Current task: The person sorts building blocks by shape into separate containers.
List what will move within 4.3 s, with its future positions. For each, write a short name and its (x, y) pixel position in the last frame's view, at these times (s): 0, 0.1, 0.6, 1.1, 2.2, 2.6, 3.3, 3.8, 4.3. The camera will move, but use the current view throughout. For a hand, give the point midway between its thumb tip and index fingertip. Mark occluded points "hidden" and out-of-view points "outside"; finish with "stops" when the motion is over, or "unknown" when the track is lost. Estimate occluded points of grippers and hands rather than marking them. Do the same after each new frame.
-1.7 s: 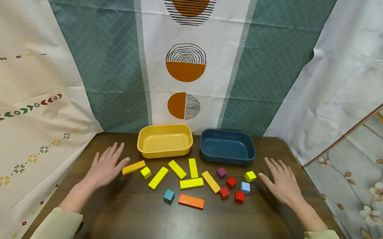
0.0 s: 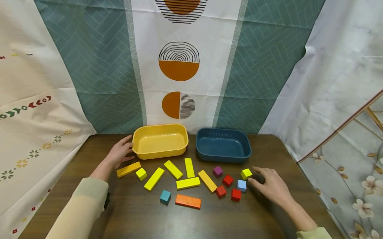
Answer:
yellow cube: (246, 174) (246, 174) (246, 174) (246, 173) (251, 164) (232, 154) (211, 145) (202, 141) (195, 139)
right hand: (250, 174) (248, 174) (247, 175) (248, 176) (253, 166) (235, 155) (212, 146) (203, 142) (195, 140)

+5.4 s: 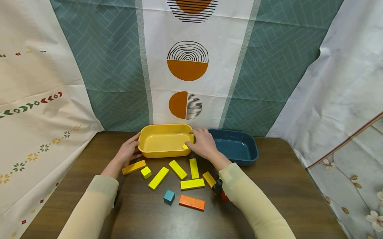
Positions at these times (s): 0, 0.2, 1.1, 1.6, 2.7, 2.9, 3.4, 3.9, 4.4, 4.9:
right hand: (186, 138) (189, 138) (209, 146) (223, 156) (250, 171) (250, 172) (249, 182) (248, 188) stops

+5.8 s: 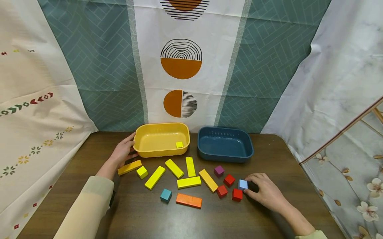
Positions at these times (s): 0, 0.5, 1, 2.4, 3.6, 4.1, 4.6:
light blue cube: (243, 185) (245, 179) (237, 168) (204, 143) (178, 138) (172, 139) (170, 148)
right hand: (243, 188) (246, 182) (238, 171) (204, 145) (178, 138) (172, 140) (172, 135)

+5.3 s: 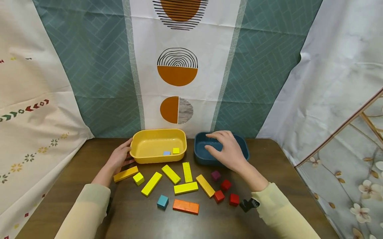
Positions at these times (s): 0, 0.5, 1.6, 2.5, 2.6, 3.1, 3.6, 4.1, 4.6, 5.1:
red cube: (234, 200) (234, 200) (234, 200) (233, 200) (233, 201) (234, 200) (234, 200) (234, 200) (234, 193) (227, 178)
right hand: (204, 142) (232, 165) (232, 192) (233, 199) (233, 200) (233, 203) (233, 204) (234, 203) (234, 195) (227, 180)

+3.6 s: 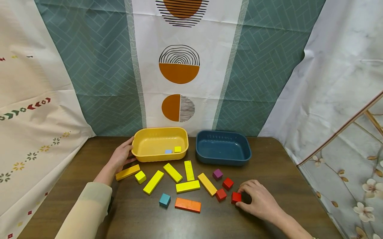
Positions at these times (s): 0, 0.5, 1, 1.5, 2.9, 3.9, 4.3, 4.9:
red cube: (236, 197) (236, 197) (237, 190) (230, 175) (206, 147) (190, 139) (186, 138) (182, 138)
right hand: (236, 201) (236, 201) (237, 193) (229, 178) (205, 149) (189, 140) (185, 139) (181, 138)

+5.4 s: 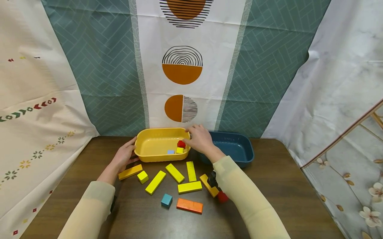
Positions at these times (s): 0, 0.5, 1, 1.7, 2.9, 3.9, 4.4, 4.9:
right hand: (182, 137) (186, 135) (194, 136) (206, 148) (231, 178) (232, 188) stops

